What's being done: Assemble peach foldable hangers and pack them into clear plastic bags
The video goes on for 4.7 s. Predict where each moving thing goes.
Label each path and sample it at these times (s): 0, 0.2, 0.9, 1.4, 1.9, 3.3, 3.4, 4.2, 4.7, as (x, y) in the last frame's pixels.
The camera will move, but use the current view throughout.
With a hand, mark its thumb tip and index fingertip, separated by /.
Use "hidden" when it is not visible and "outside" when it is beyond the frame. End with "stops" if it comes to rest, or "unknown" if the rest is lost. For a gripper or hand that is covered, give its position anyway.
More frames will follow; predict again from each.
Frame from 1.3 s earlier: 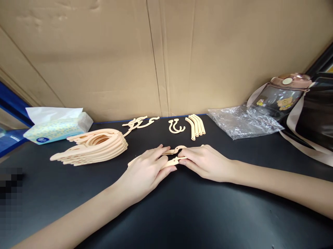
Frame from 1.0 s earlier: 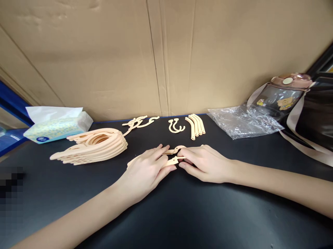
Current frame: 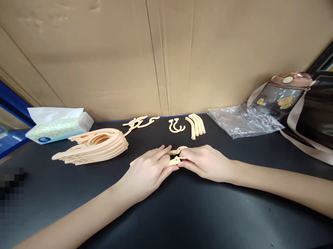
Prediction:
peach foldable hanger: (171, 160) (171, 161) (171, 162) (171, 161) (171, 163) (165, 154) (165, 154) (164, 151) (164, 150)
left hand: (176, 167)/(174, 163) (176, 167)/(175, 163) (175, 168)/(175, 163) (176, 168)/(174, 162) (177, 170)/(174, 160) (175, 167)/(170, 173) (175, 167)/(172, 172) (177, 169)/(170, 176) (177, 170)/(169, 177)

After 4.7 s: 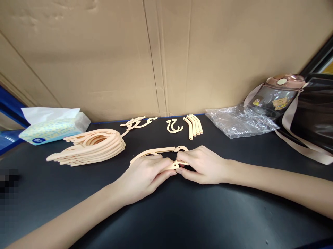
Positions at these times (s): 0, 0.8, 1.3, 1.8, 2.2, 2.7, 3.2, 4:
small peach hanger clip piece: (183, 163) (182, 166) (182, 167) (183, 169) stops
left hand: (174, 170)/(166, 178) (174, 170)/(168, 177) (174, 171)/(165, 179) (174, 172)/(164, 181) (175, 171)/(167, 180) (175, 172)/(167, 181) (175, 173)/(168, 175) (164, 157)/(161, 142)

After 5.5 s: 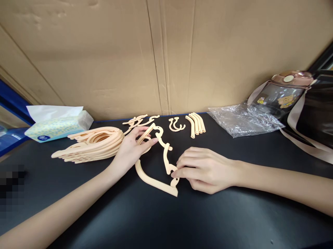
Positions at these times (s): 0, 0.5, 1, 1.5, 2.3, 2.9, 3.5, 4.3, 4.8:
peach foldable hanger: (152, 166) (152, 165) (155, 161) (155, 160) (154, 160) (153, 163) (154, 155) (157, 156) (161, 157)
left hand: (159, 138)/(152, 131) (158, 137)/(151, 127) (159, 138)/(152, 128) (160, 138)/(153, 129) (160, 138)/(153, 129) (161, 138)/(153, 129) (161, 139)/(154, 129) (165, 144)/(158, 132) (167, 149)/(164, 136)
right hand: (185, 176)/(173, 178) (183, 206)/(178, 178) (186, 187)/(180, 180) (189, 181)/(182, 180) (188, 178)/(181, 178) (188, 174)/(176, 176) (187, 173)/(176, 176) (181, 167)/(174, 165) (178, 165)/(173, 156)

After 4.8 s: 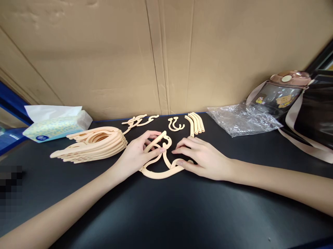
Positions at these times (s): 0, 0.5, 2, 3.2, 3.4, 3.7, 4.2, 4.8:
peach foldable hanger: (160, 157) (159, 156) (164, 159) (164, 165) (164, 166) (162, 166) (158, 165) (159, 165)
small peach hanger clip piece: (174, 163) (174, 163) (167, 157) (171, 175) stops
left hand: (166, 148)/(163, 136) (164, 145)/(160, 133) (166, 147)/(167, 135) (162, 143)/(162, 132) (161, 142)/(162, 133) (162, 143)/(162, 132) (160, 146)/(162, 133) (157, 145)/(162, 133)
right hand: (177, 164)/(172, 156) (176, 167)/(170, 157) (177, 168)/(165, 157) (180, 170)/(179, 168) (179, 165)/(177, 164) (178, 173)/(169, 165) (178, 185)/(167, 170) (179, 191)/(168, 171)

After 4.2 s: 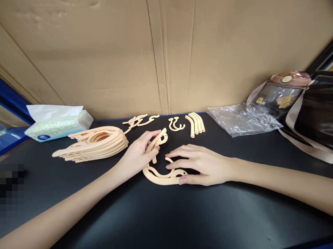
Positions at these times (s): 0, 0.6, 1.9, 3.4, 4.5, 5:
peach foldable hanger: (159, 165) (159, 165) (161, 161) (173, 167) (174, 162) (171, 161)
small peach hanger clip piece: (169, 175) (170, 174) (163, 168) (180, 161) (171, 153) (168, 153)
left hand: (160, 146)/(163, 133) (158, 145)/(163, 132) (163, 147)/(170, 146) (157, 155)/(171, 138) (174, 178)/(177, 142) (166, 172)/(178, 148)
right hand: (179, 184)/(168, 169) (180, 190)/(169, 170) (178, 180)/(167, 169) (183, 151)/(179, 153) (181, 157)/(175, 151) (179, 155)/(175, 152)

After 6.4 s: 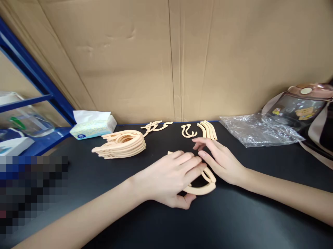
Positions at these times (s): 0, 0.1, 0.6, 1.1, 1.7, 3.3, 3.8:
peach foldable hanger: (198, 181) (199, 182) (143, 137) (134, 135) (117, 133) (120, 137) (123, 137)
left hand: (194, 193)/(204, 166) (194, 194)/(205, 165) (143, 145)/(152, 124) (137, 144)/(146, 127) (123, 141)/(129, 126) (122, 145)/(129, 128) (124, 150)/(130, 122)
right hand: (201, 151)/(193, 143) (200, 151)/(192, 144) (191, 162)/(186, 158) (191, 165)/(187, 165) stops

